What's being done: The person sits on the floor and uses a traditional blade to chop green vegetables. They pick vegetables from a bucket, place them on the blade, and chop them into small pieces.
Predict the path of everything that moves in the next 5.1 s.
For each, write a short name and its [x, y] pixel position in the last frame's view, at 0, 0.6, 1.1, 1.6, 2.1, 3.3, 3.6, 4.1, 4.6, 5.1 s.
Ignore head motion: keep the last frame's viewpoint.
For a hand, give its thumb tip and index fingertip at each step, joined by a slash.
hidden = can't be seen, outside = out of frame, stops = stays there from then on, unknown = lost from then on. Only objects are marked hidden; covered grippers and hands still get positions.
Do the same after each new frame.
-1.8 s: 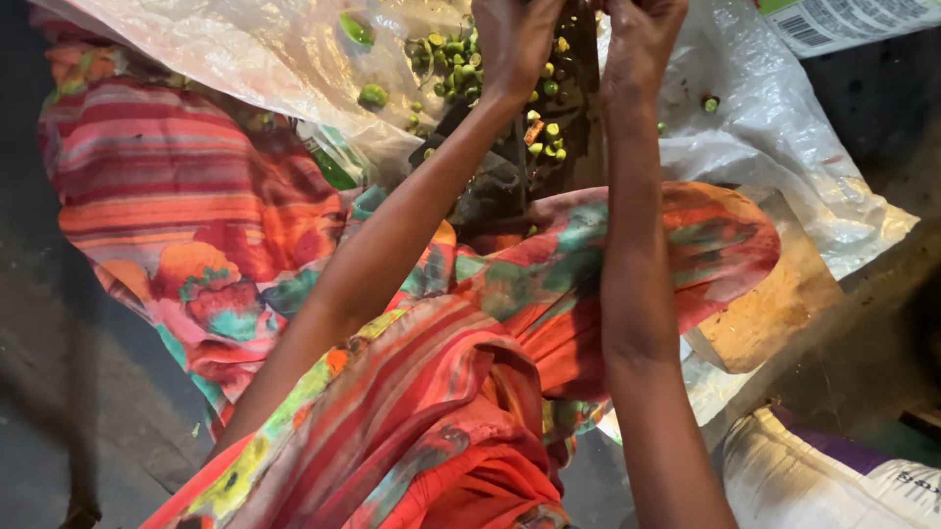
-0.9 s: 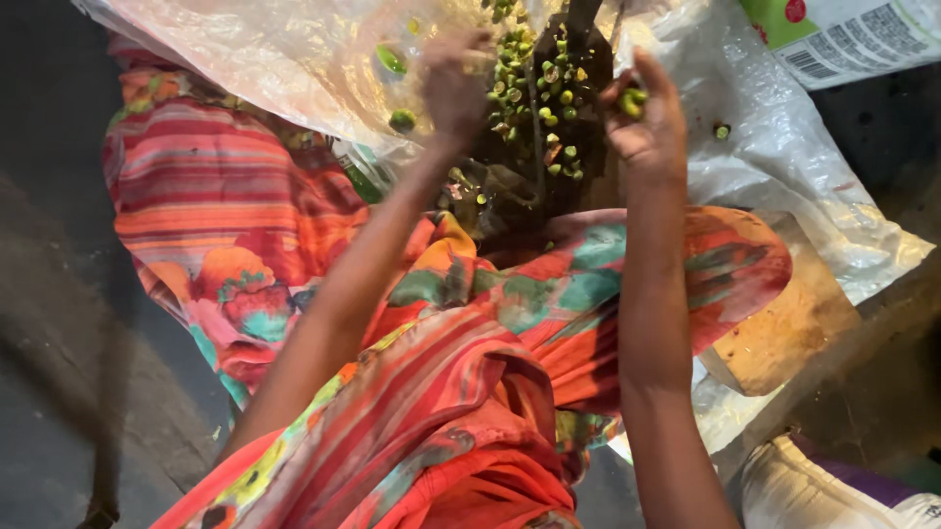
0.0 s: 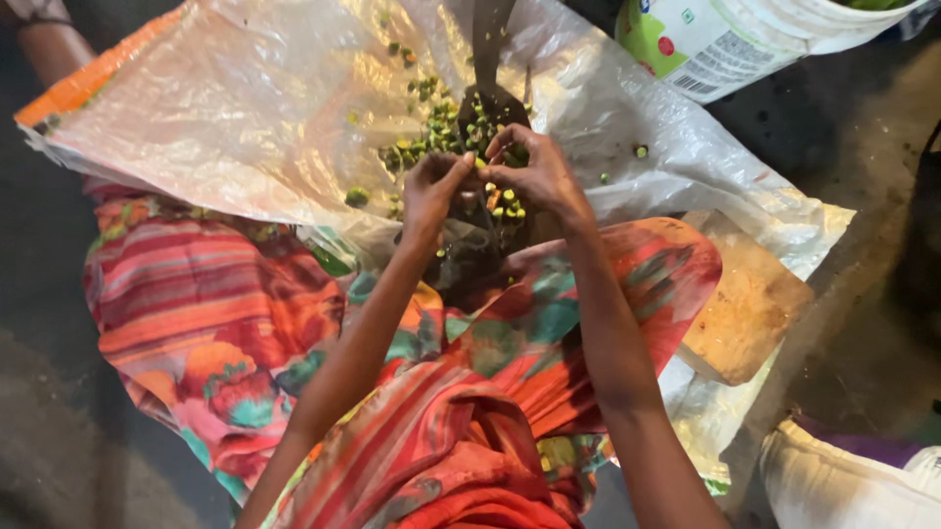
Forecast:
small bunch of green ivy gourds: [497, 159] [636, 24] [641, 52] [639, 70] [631, 64] [636, 53] [637, 55] [638, 59] [506, 64] [461, 80]
left hand: [468, 158]/[464, 164] [256, 158]/[249, 143] [219, 168]/[223, 150] [241, 174]/[241, 156] [261, 186]/[258, 169] [262, 181]/[261, 168] [262, 183]/[261, 168] [262, 185]/[261, 171] [273, 152]/[263, 133] [441, 77]/[439, 60]
right hand: [486, 174]/[497, 160] [643, 0]/[632, 6] [653, 39]/[647, 38] [647, 57]/[640, 55] [636, 53]/[631, 51] [642, 34]/[632, 38] [645, 29]/[638, 32] [637, 41]/[634, 39] [515, 69]/[507, 54] [469, 85]/[460, 60]

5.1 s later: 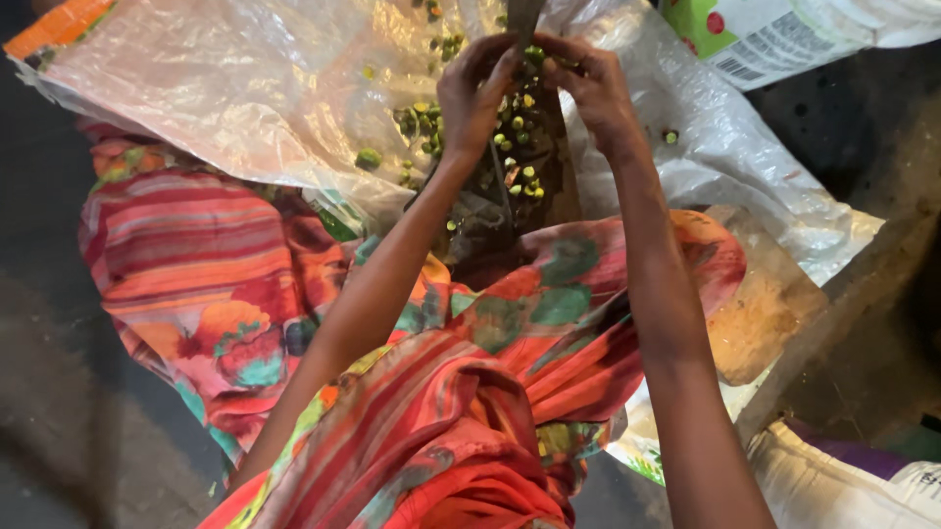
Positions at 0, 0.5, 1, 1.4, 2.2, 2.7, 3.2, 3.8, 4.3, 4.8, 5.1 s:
small bunch of green ivy gourds: [532, 59] [519, 64] [528, 48] [528, 49] [526, 39] [515, 64] [534, 66] [524, 48] [511, 60] [500, 83] [550, 56]
left hand: [513, 53]/[513, 33] [499, 66]/[499, 55] [521, 61]/[513, 46] [517, 61]/[514, 39] [516, 43]/[509, 28] [503, 64]/[502, 61] [506, 65]/[501, 48] [513, 51]/[512, 36] [495, 47]/[492, 40] [477, 68]/[491, 65] [483, 73]/[491, 67]
right hand: [540, 65]/[534, 35] [533, 44]/[525, 30] [536, 58]/[532, 32] [531, 56]/[530, 28] [536, 33]/[534, 16] [524, 51]/[515, 44] [554, 45]/[541, 43] [531, 57]/[528, 32] [518, 49]/[515, 39] [520, 64]/[516, 54] [560, 66]/[560, 28]

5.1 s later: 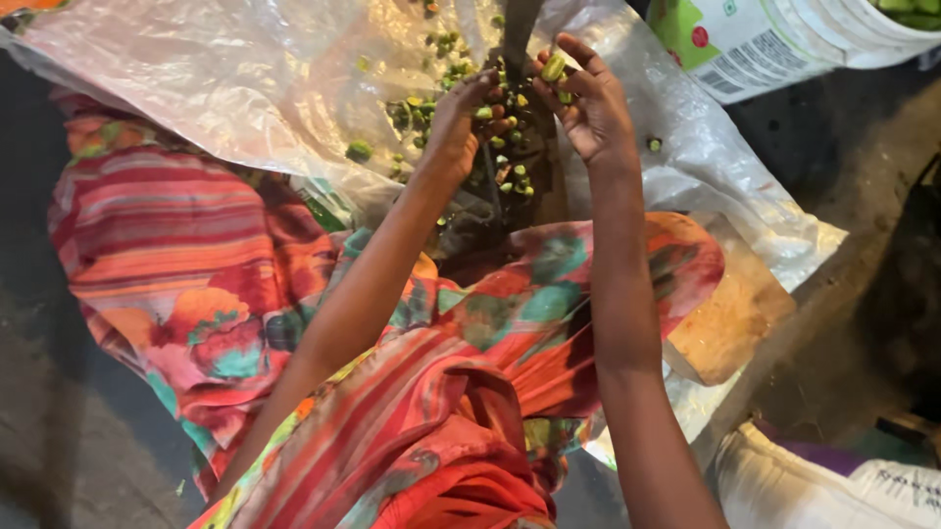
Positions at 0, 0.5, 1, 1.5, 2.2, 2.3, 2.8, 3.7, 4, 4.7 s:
small bunch of green ivy gourds: [553, 69] [534, 62] [530, 53] [510, 65] [567, 171] [576, 189] hidden hidden hidden hidden
left hand: [486, 81]/[493, 76] [515, 61]/[515, 51] [521, 57]/[521, 41] [504, 58]/[503, 52] [530, 124]/[534, 109] [451, 139]/[452, 119] [395, 179]/[395, 153] [422, 184]/[419, 158] stops
right hand: [563, 80]/[564, 42] [527, 77]/[536, 41] [542, 52]/[538, 30] [518, 58]/[515, 47] [602, 149]/[585, 149] [608, 163]/[594, 163] outside [910, 15]/outside [898, 10]/outside outside

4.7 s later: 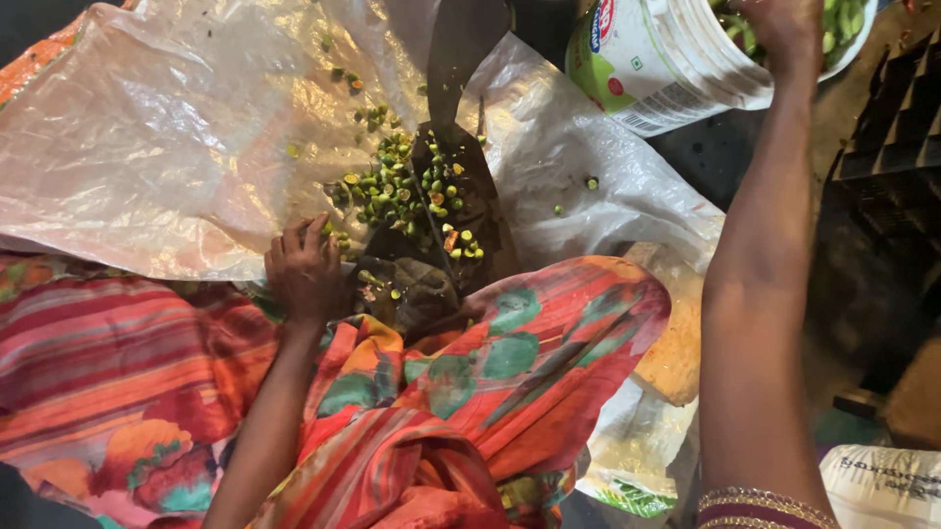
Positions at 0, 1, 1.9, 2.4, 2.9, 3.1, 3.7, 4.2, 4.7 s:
large handful of green ivy gourds: hidden hidden hidden [771, 31] [761, 32] [767, 17] [522, 225] [286, 193] [234, 193]
red chili pepper: hidden hidden hidden hidden hidden hidden [593, 162] [302, 136] [336, 116]
left hand: [334, 241]/[322, 212] [336, 240]/[325, 212] [332, 241]/[323, 213] [326, 240]/[316, 211] [330, 237]/[319, 211] [328, 244]/[316, 214] [310, 233]/[294, 210] [281, 226]/[264, 212] [273, 218]/[259, 201]
right hand: outside outside [753, 1]/[746, 0] outside/[768, 1] outside outside [625, 153]/[591, 127] [311, 142]/[305, 148] [336, 106]/[321, 111]

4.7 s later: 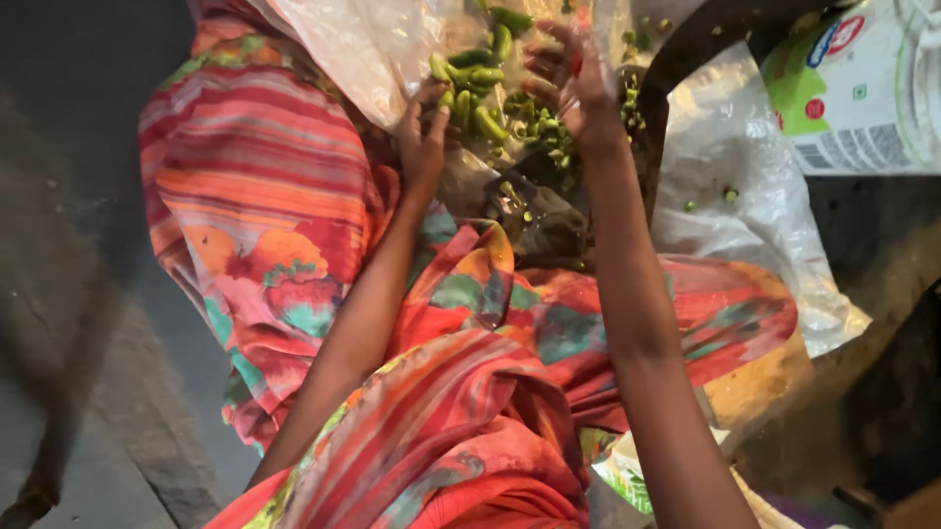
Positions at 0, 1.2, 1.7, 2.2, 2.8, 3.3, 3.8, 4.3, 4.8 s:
red chili pepper: [579, 41] [559, 68] stops
long green ivy gourd: hidden [705, 97] [701, 58] [664, 66] [686, 77] [663, 78] [658, 85] [660, 71] hidden
left hand: [445, 113]/[440, 90] [531, 105]/[534, 83] [666, 54]/[665, 41] [592, 79]/[593, 72] [647, 64]/[652, 48] [626, 68]/[626, 56] [648, 79]/[647, 64] [649, 74]/[653, 54] [663, 62]/[646, 59]
right hand: [573, 30]/[547, 27] [693, 117]/[726, 80] [700, 65]/[718, 49] [672, 85]/[681, 83] [687, 81]/[706, 66] [658, 76]/[672, 78] [666, 91]/[673, 90] [659, 82]/[672, 58] [684, 81]/[692, 64]

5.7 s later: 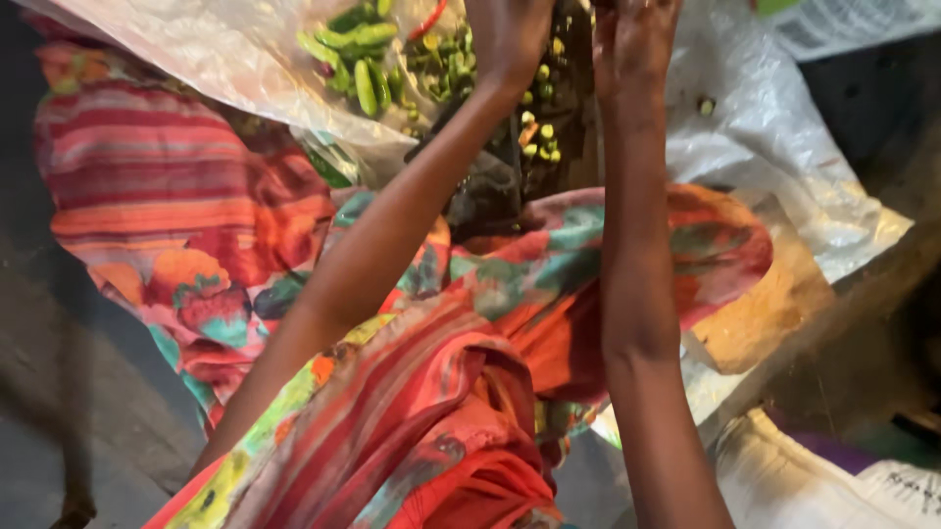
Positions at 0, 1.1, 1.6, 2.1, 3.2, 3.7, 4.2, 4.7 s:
long green ivy gourd: hidden hidden hidden hidden [544, 8] outside [561, 35] [543, 42]
left hand: outside [521, 9]/[523, 14] [552, 6]/[549, 4] [537, 9]/[517, 28] [536, 16]/[527, 1] [542, 2]/outside [550, 40]/[544, 18] [501, 27]/[538, 21]
right hand: outside [561, 11]/[564, 2] [569, 22]/outside [619, 9]/[617, 4] [563, 14]/outside [568, 11]/outside [600, 23]/[573, 16] [541, 61]/[555, 38]

